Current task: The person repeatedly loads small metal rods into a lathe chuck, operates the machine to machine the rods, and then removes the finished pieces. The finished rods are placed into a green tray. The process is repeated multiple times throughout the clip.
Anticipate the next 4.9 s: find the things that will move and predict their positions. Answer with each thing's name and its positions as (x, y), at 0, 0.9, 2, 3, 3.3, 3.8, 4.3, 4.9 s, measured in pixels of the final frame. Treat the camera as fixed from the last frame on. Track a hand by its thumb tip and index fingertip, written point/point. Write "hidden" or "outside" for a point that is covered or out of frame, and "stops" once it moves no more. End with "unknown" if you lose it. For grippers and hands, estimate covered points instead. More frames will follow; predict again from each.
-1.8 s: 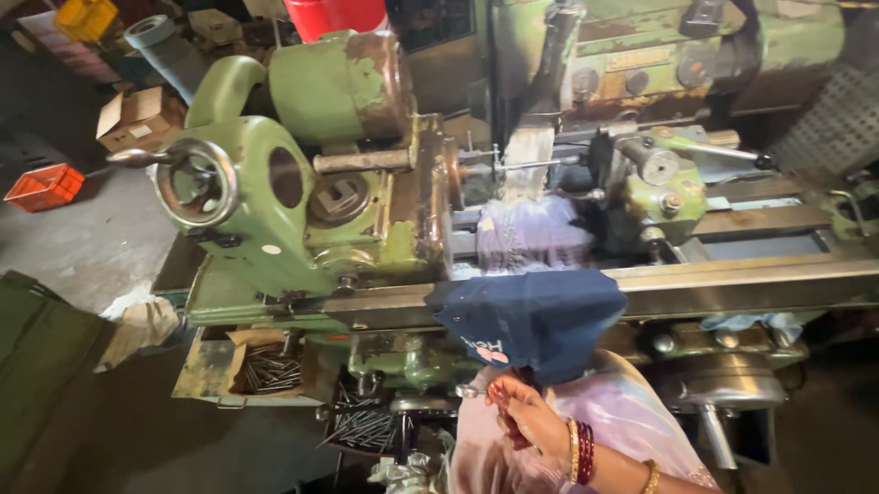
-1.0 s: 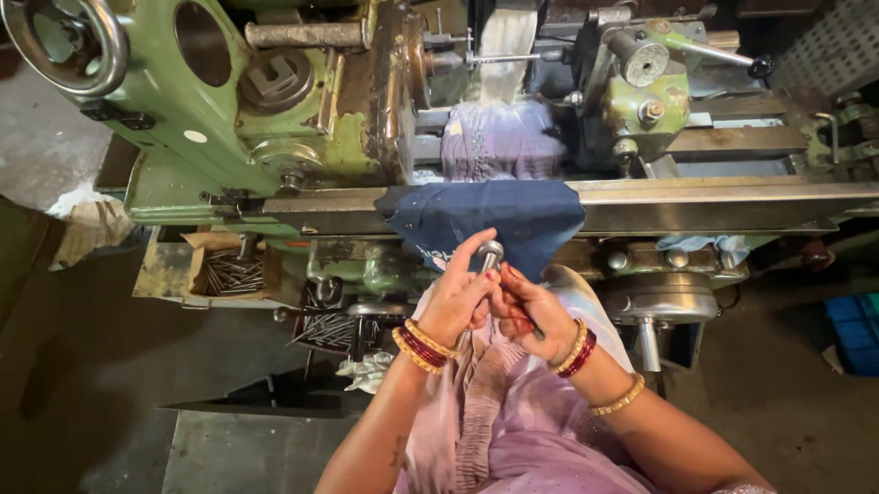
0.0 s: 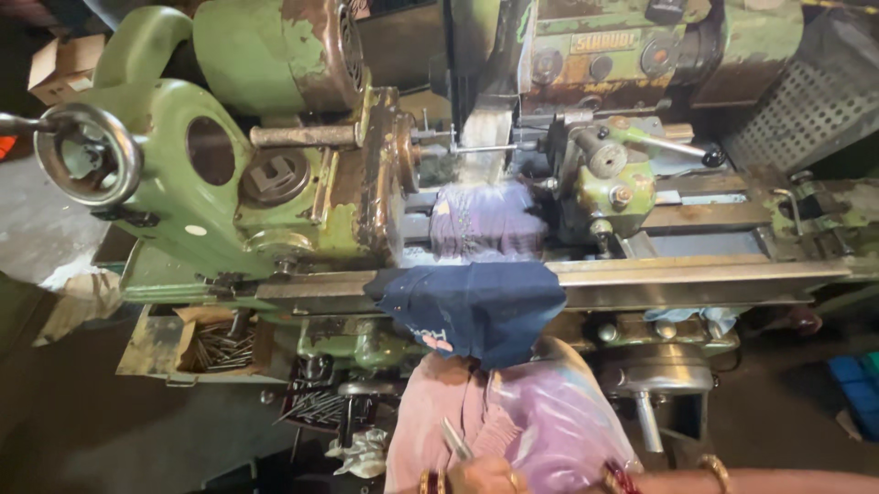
slim steel rod: (485, 148) (486, 147) (483, 158) (474, 174) (492, 175) (432, 259) (335, 394) (293, 489)
slim steel rod: (455, 440) (488, 169) (481, 168) (484, 151) (477, 152) (477, 152) (477, 152) hidden
ring-shaped steel lathe dog: hidden (455, 142) (452, 154) (441, 155) (438, 158) hidden hidden hidden
ring-shaped steel lathe dog: (453, 147) (453, 147) hidden hidden hidden (408, 183) (320, 408) (321, 413)
tailstock lever with black knob: (670, 145) (638, 131) (648, 141) stops
left hand: (533, 487)/(515, 480) (467, 132)/(468, 152) (451, 134)/(459, 146) (440, 136)/(454, 143) (495, 161)/(482, 171) (416, 201)/(392, 186) (334, 398)/(311, 399) (335, 422)/(310, 420)
right hand: (521, 469)/(510, 476) (690, 146)/(689, 136) (700, 154)/(698, 146) (761, 182)/(749, 145) (840, 287)/(840, 276) (690, 350)/(696, 339) (370, 385)/(366, 387) (367, 416)/(359, 420)

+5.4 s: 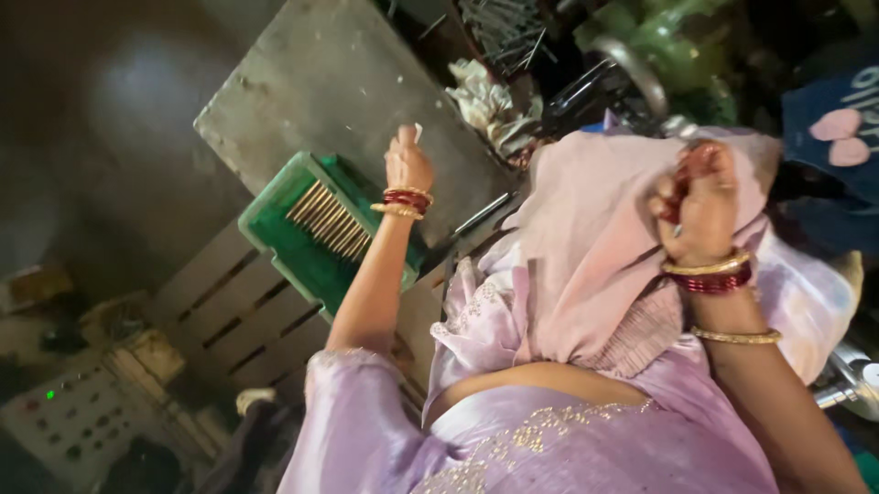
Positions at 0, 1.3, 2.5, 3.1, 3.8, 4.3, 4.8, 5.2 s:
slim steel rod: (418, 133) (477, 210) hidden hidden hidden hidden hidden hidden
slim steel rod: hidden (304, 230) hidden (719, 247) (609, 102) (825, 174) outside outside
ring-shaped steel lathe dog: (679, 128) (679, 123) (660, 156) (689, 250) (588, 117) (787, 189) outside outside
small steel hex key: (698, 143) hidden hidden hidden outside (853, 345) outside hidden
left hand: (416, 143)/(415, 125) (323, 220)/(326, 227) (657, 192)/(662, 181) (722, 253)/(696, 228) (626, 111)/(583, 118) (844, 186)/(797, 170) outside outside
right hand: (703, 148)/(697, 157) (701, 143)/(699, 153) (691, 164)/(683, 185) (747, 214)/(722, 215) (877, 348)/(852, 335) (843, 354)/(837, 337) outside outside

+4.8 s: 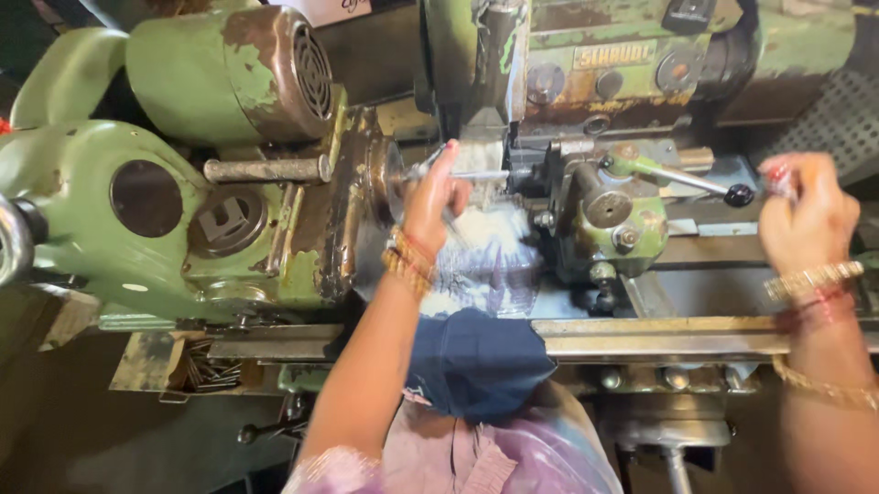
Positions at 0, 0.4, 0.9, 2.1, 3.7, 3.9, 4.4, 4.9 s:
slim steel rod: (477, 174) (487, 176) (496, 177) (494, 175) (485, 195) (482, 205) (482, 197) hidden
slim steel rod: (448, 220) (476, 208) (503, 197) (502, 193) hidden (480, 190) (479, 180) (473, 177)
ring-shaped steel lathe dog: (418, 173) (461, 173) (454, 167) (457, 166) (449, 183) (445, 181) stops
left hand: (458, 165)/(462, 161) (477, 166)/(466, 179) (462, 157)/(461, 168) (464, 157)/(468, 165) (454, 161)/(458, 170) (445, 165)/(459, 175) (438, 155)/(450, 160) (518, 197)/(507, 199)
right hand: (772, 201)/(768, 188) (730, 201)/(729, 183) (731, 205)/(726, 187) (734, 201)/(730, 186) (732, 190)/(732, 181) (735, 193)/(736, 179) (722, 221)/(720, 199) (822, 357)/(835, 338)

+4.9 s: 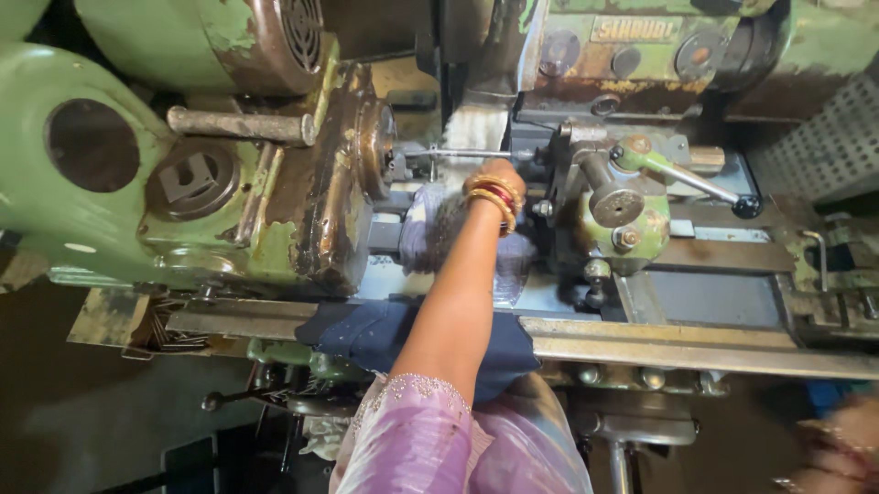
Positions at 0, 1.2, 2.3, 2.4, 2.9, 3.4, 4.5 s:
ring-shaped steel lathe dog: hidden (264, 435) (336, 405) (337, 402) (342, 403) (333, 414) (296, 446)
small steel hex key: hidden hidden hidden hidden (361, 398) (347, 418) hidden
left hand: (516, 179)/(505, 179) (245, 479)/(227, 478) outside outside outside outside (281, 477)/(257, 472)
right hand: (796, 367)/(811, 350) (279, 446)/(274, 457) (364, 396)/(370, 399) (364, 393)/(371, 400) (368, 396)/(373, 401) (351, 412)/(357, 419) (312, 436)/(318, 455)

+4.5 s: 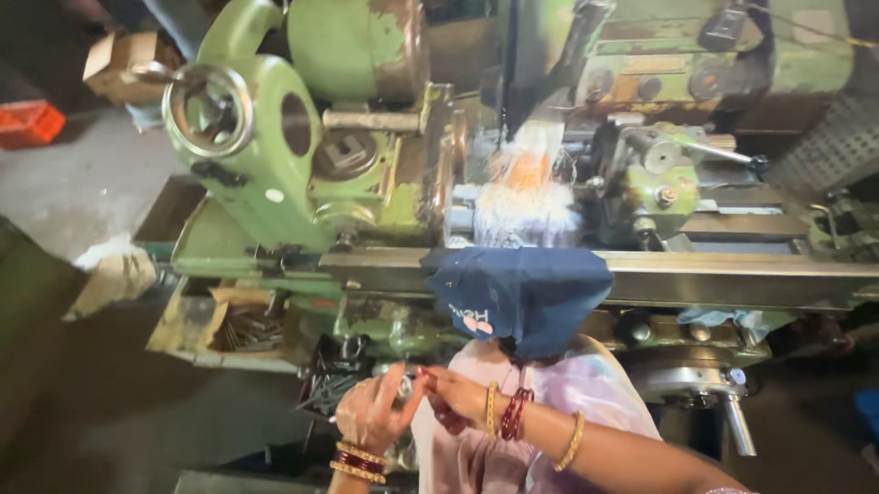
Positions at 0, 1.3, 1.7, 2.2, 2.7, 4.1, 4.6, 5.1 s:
slim steel rod: hidden hidden hidden (546, 136) (537, 157) stops
slim steel rod: hidden (340, 418) (370, 394) (494, 286) (570, 184) (559, 171) stops
ring-shaped steel lathe dog: (405, 386) (332, 434) (364, 406) (481, 307) (532, 152) (524, 142) stops
tailstock lever with black knob: (707, 148) (707, 148) (707, 148) (707, 148) (694, 159) (704, 163) stops
left hand: (415, 382)/(398, 375) (352, 407)/(342, 432) (382, 389)/(366, 413) (496, 291)/(468, 307) (559, 154)/(544, 159) (526, 139)/(524, 147) stops
right hand: (422, 372)/(427, 389) (637, 356)/(630, 357) (635, 352)/(626, 354) (722, 292)/(715, 282) (743, 171)/(739, 164) (748, 181)/(746, 176) (750, 184)/(746, 176) (750, 189)/(747, 181)

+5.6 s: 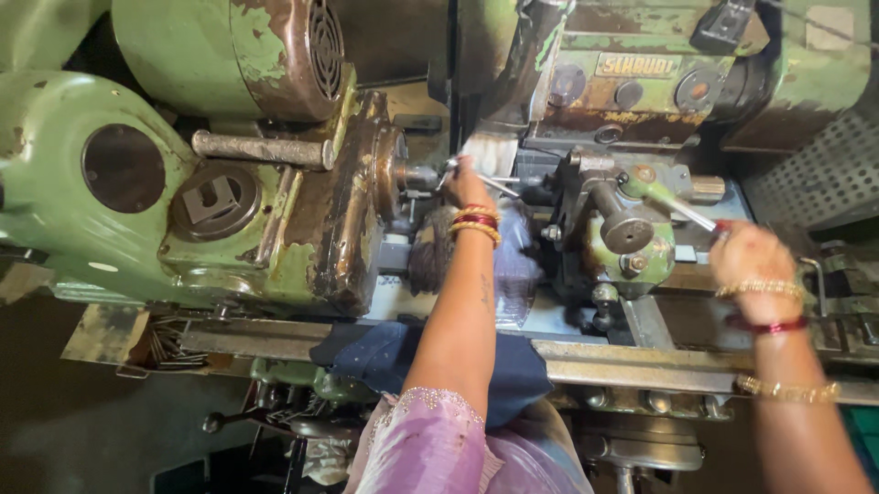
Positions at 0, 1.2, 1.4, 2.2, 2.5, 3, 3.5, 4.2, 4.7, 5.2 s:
slim steel rod: (492, 180) (489, 196) (488, 197) hidden hidden (244, 436) (265, 492) hidden hidden outside
ring-shaped steel lathe dog: hidden hidden hidden hidden hidden (219, 454) outside outside (322, 455) (324, 453)
tailstock lever with black knob: (676, 204) (673, 208) (675, 209) (696, 208) (696, 208) (696, 208) hidden hidden hidden hidden
left hand: (461, 143)/(466, 153) (453, 151)/(457, 156) (444, 152)/(460, 155) (515, 202)/(505, 199) (503, 205)/(480, 180) (242, 434)/(220, 437) outside outside outside outside
right hand: (724, 236)/(719, 232) (718, 251)/(724, 237) (715, 252)/(716, 238) (787, 390)/(818, 376) (727, 406)/(737, 386) (407, 442)/(399, 441) (301, 461)/(299, 471) (302, 481)/(301, 488) (374, 436)/(375, 438) (378, 431)/(381, 437)

